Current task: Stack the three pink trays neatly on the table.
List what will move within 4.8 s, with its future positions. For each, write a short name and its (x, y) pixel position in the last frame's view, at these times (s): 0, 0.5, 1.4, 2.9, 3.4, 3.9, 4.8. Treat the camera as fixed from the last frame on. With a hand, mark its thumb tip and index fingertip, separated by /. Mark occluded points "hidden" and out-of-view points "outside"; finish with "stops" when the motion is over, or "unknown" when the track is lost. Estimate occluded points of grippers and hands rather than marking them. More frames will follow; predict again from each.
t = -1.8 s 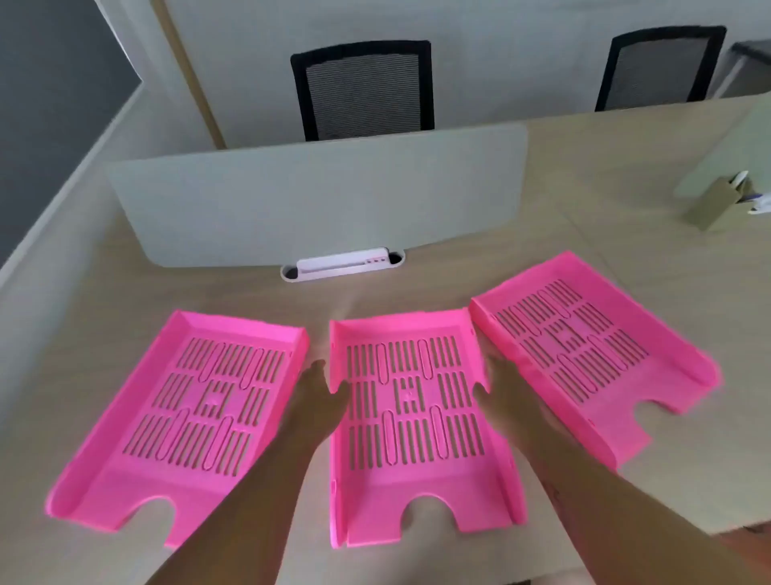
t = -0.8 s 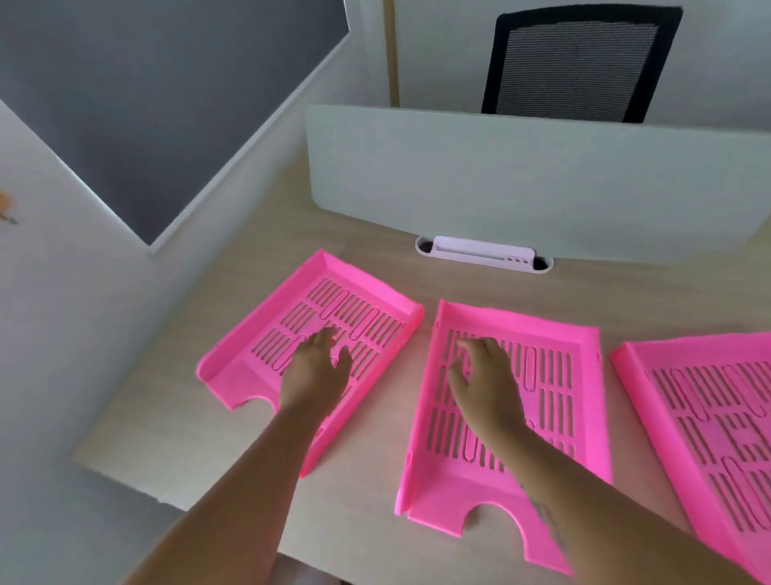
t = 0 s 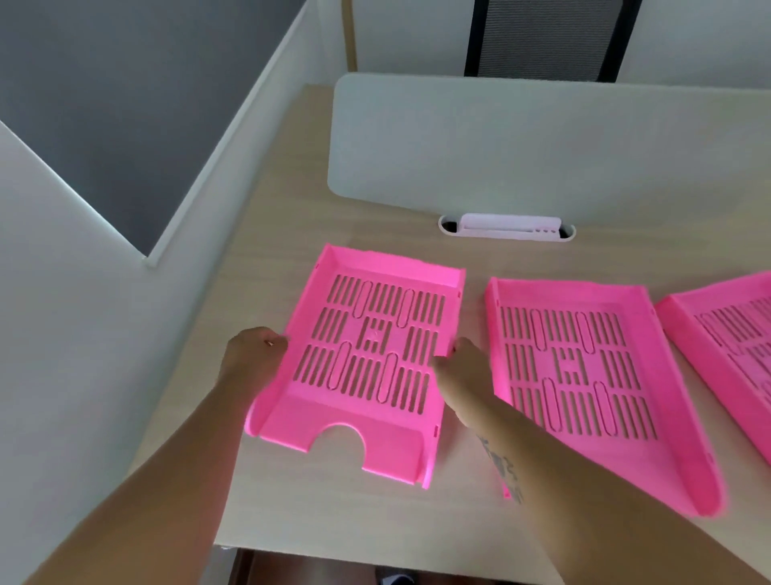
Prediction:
pink plastic letter tray: (370, 346) (497, 326) (604, 372) (590, 368) (634, 380) (636, 484) (636, 484)
pink plastic letter tray: (737, 350) (737, 350) (737, 350) (737, 350) (737, 350) (717, 362) (763, 298)
left hand: (280, 337)/(284, 353) (400, 319)/(397, 328) (520, 368)/(507, 378) (521, 431)/(529, 419) (569, 376)/(545, 355) outside outside
right hand: (444, 365)/(442, 361) (588, 335)/(591, 338) (708, 368)/(701, 333) (719, 459)/(696, 454) outside/(752, 407) outside outside

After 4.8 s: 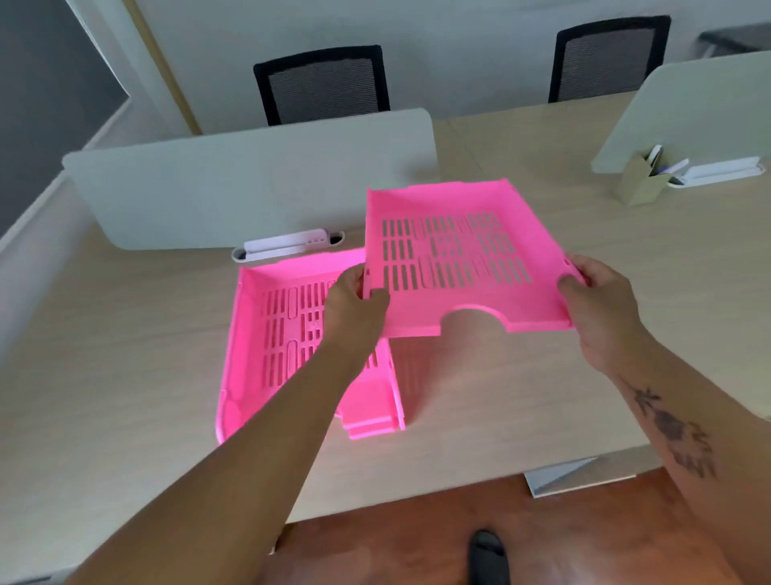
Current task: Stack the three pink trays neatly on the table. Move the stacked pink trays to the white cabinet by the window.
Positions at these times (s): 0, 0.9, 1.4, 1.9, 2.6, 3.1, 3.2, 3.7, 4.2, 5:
pink plastic letter tray: (296, 332) (296, 332) (296, 332) (296, 332) (296, 332) (323, 407) (322, 406) (306, 367) (245, 358) hidden
pink plastic letter tray: (367, 428) (367, 428) (367, 428) (367, 428) (367, 428) (320, 419) (321, 419) (305, 397) (249, 399) hidden
pink plastic letter tray: (455, 253) (307, 314) (307, 316) (307, 317) (308, 315) (308, 315) (307, 314) (296, 291) (222, 280) hidden
left hand: (374, 296)/(382, 272) (207, 392)/(221, 355) (211, 423)/(229, 399) (221, 408)/(232, 400) (230, 407)/(237, 398) (223, 408)/(238, 400) (224, 409)/(239, 399) (196, 360)/(219, 362) (86, 367)/(140, 370) unknown
right hand: (566, 285)/(552, 255) (386, 358)/(385, 327) (386, 367)/(388, 353) (379, 374)/(377, 371) (375, 367)/(375, 363) (365, 382)/(382, 365) (365, 383)/(380, 367) (346, 340)/(364, 331) (302, 311)/(305, 317) unknown

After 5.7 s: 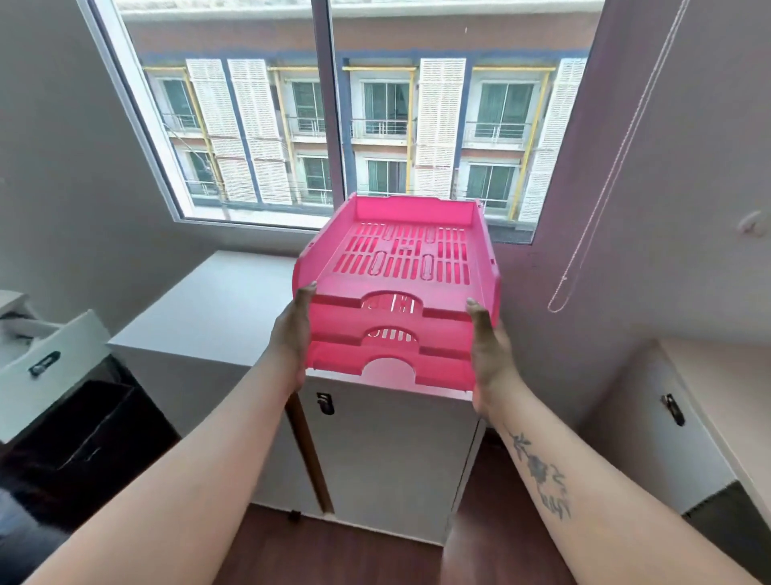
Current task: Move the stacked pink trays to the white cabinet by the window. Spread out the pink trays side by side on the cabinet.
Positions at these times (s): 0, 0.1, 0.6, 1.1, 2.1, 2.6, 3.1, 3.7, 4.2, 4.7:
pink plastic letter tray: (390, 321) (358, 314) (282, 304) (289, 277) (289, 277) (289, 277) (289, 277) (308, 259) (434, 268) (430, 311)
pink plastic letter tray: (389, 352) (360, 344) (293, 332) stops
pink plastic letter tray: (401, 255) (372, 254) (313, 259) (316, 251) (198, 238) (232, 283) stops
left hand: (315, 280)/(335, 291) (287, 275)/(308, 288) (228, 277)/(249, 288) (236, 255)/(249, 267) (105, 235)/(115, 237) (149, 284)/(155, 289) (181, 261)/(175, 255) (253, 267)/(257, 269) (374, 275)/(378, 271) (351, 319)/(349, 309)
right hand: (466, 294)/(461, 293) (421, 288)/(422, 287) (324, 286)/(341, 280) (336, 261)/(374, 266) (224, 253)/(232, 244) (257, 261)/(273, 253) (310, 262)/(324, 255) (375, 289)/(377, 286) (512, 296)/(509, 294) (501, 336)/(495, 331)

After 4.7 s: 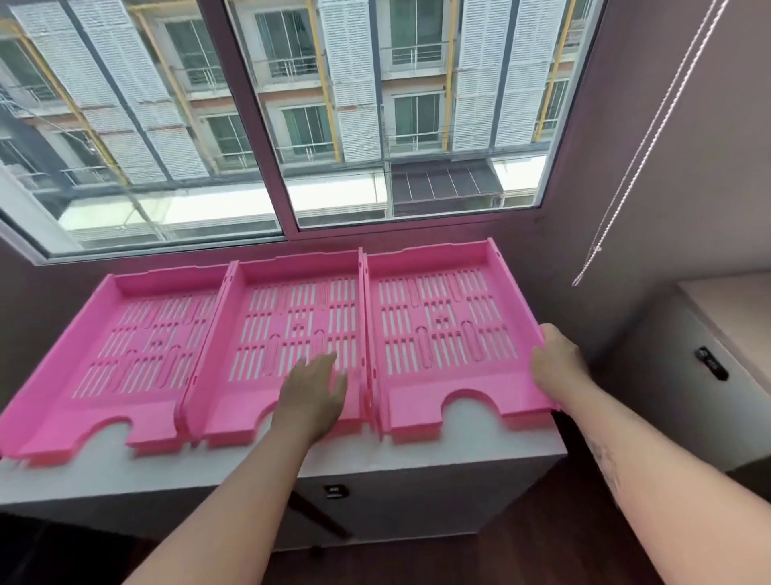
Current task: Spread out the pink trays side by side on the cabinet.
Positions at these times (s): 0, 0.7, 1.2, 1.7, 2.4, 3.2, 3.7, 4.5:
pink plastic letter tray: (442, 329) (436, 317) (437, 311) stops
pink plastic letter tray: (296, 338) (296, 331) (294, 327) (282, 328) (274, 328) (279, 328) (282, 326) (286, 331)
pink plastic letter tray: (149, 349) (149, 349) (149, 349) (149, 349) (147, 350) (147, 337) (131, 339) (133, 349)
left hand: (342, 371)/(332, 351) (339, 381)/(329, 350) (336, 376)/(328, 346) (265, 314)/(253, 283) (159, 401)/(166, 370) (170, 381)/(177, 353) (208, 400)/(197, 360) (200, 389)/(190, 385)
right hand: (549, 352)/(534, 343) (425, 372)/(425, 340) (425, 364)/(424, 331) (366, 274)/(375, 238) (262, 372)/(283, 339) (259, 378)/(286, 344) (278, 391)/(296, 356) (365, 373)/(381, 334)

